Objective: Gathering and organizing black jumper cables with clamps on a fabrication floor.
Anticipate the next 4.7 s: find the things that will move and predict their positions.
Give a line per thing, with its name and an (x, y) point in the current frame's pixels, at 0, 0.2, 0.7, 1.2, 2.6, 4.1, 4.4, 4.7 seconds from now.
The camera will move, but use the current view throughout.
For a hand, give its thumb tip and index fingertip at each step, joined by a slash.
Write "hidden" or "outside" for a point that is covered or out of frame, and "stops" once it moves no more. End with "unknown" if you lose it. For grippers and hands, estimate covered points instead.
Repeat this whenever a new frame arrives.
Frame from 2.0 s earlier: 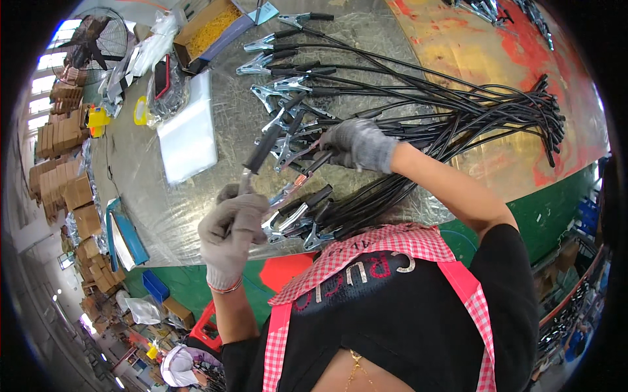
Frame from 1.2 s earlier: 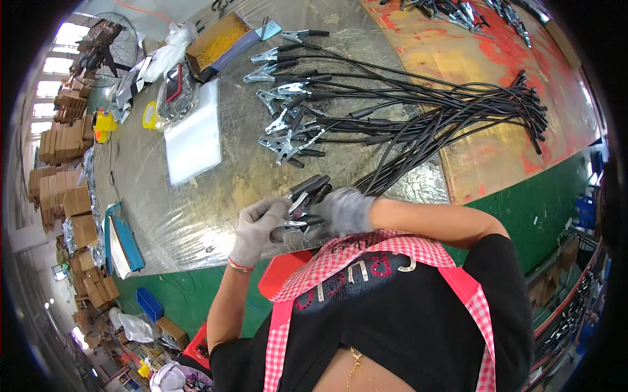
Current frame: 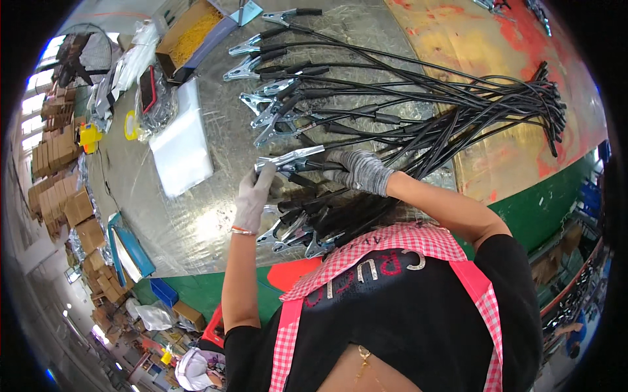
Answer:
black cable with metal clamp: (314, 167) (306, 161) (321, 153) (307, 193) (308, 181) stops
black cable with metal clamp: hidden hidden hidden hidden (306, 140) (322, 185) (314, 209) (315, 209)
black cable with metal clamp: (306, 152) (300, 143) (311, 110) (312, 90) stops
left hand: (271, 162)/(274, 173) (275, 146)/(277, 153) (291, 168)/(290, 167) (240, 200)/(285, 195) (264, 199)/(262, 198) (295, 217)/(288, 195) (291, 214)/(286, 231) (286, 230)/(289, 222)
right hand: (327, 175)/(326, 162) (326, 170)/(327, 159) (338, 156)/(336, 149) (342, 188)/(333, 175) (419, 154)/(418, 141) (333, 198)/(341, 186) (326, 212)/(338, 197) (329, 212)/(334, 193)

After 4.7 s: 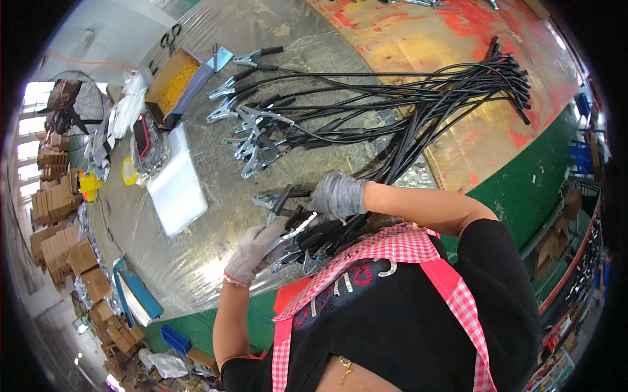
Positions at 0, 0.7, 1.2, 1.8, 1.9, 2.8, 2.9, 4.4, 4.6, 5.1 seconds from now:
black cable with metal clamp: (302, 223) (297, 209) (292, 199) hidden hidden hidden hidden hidden hidden hidden
black cable with metal clamp: (277, 117) (277, 117) (284, 116) (305, 201) (302, 214) (293, 199) (295, 205) hidden hidden hidden
black cable with metal clamp: hidden hidden hidden (274, 157) (274, 157) (274, 157) (274, 157) (285, 170) stops
black cable with metal clamp: hidden hidden hidden hidden hidden hidden (273, 142) (281, 139) (292, 111) (317, 194)
left hand: (278, 247)/(281, 239) (296, 221)/(288, 224) (254, 170)/(254, 168) (276, 204)/(295, 207) (285, 223)/(299, 227) (282, 225)/(277, 223) (294, 230)/(281, 218) (273, 173)/(269, 173) (264, 172)/(255, 167) (317, 232)/(312, 191)
right hand: (316, 225)/(319, 207) (311, 233)/(304, 215) (299, 139)/(302, 124) (384, 156)/(383, 150) (394, 161)/(392, 153) (322, 201)/(310, 192) (323, 208)/(311, 199) (318, 127)/(323, 124) (334, 117)/(328, 124) (324, 197)/(318, 187)

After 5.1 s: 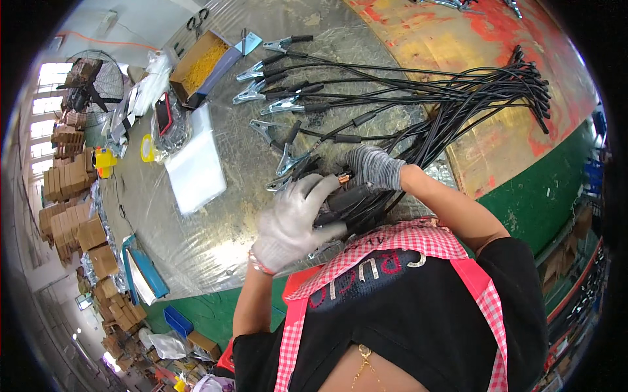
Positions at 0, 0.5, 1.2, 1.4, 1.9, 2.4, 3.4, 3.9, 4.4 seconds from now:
black cable with metal clamp: (304, 157) (304, 157) (304, 157) (304, 157) (307, 159) (315, 155) (313, 189) hidden hidden
black cable with metal clamp: (341, 179) (327, 195) (324, 185) (319, 190) (323, 217) (323, 217) hidden hidden hidden
black cable with metal clamp: (280, 125) (280, 125) (280, 125) (280, 125) (280, 125) (280, 125) (290, 133) (282, 198) (299, 214)
left hand: (338, 218)/(337, 175) (324, 200)/(312, 185) (320, 192)/(307, 180) (317, 199)/(311, 195) (291, 157)/(281, 160) (296, 145)/(287, 142) (307, 196)/(303, 193) (251, 216)/(278, 213) (278, 237)/(267, 212)
right hand: (345, 185)/(340, 175) (345, 206)/(344, 198) (341, 203)/(338, 193) (342, 209)/(339, 200) (364, 129)/(358, 114) (334, 152)/(334, 148) (311, 149)/(312, 136) (299, 193)/(300, 180) (322, 200)/(302, 191)

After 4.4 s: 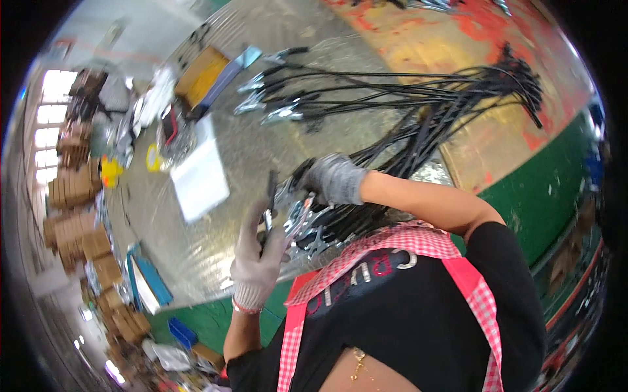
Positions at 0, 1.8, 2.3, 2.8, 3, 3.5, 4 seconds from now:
black cable with metal clamp: (299, 211) (268, 171) hidden hidden hidden hidden hidden
bundle of black jumper cables: (412, 122) (412, 122) (378, 134) (371, 136) (379, 132) (420, 126) (407, 114)
left hand: (279, 232)/(268, 209) (261, 182)/(250, 167) (350, 220)/(337, 204) (318, 197)/(307, 180) (353, 209)/(341, 192) (346, 201)/(339, 187) (439, 195)/(433, 181)
right hand: (322, 201)/(304, 193) (283, 207)/(276, 188) (291, 103)/(307, 99) (300, 121)/(299, 104) (402, 157)/(401, 139) (469, 153)/(473, 143) (491, 85)/(489, 69)

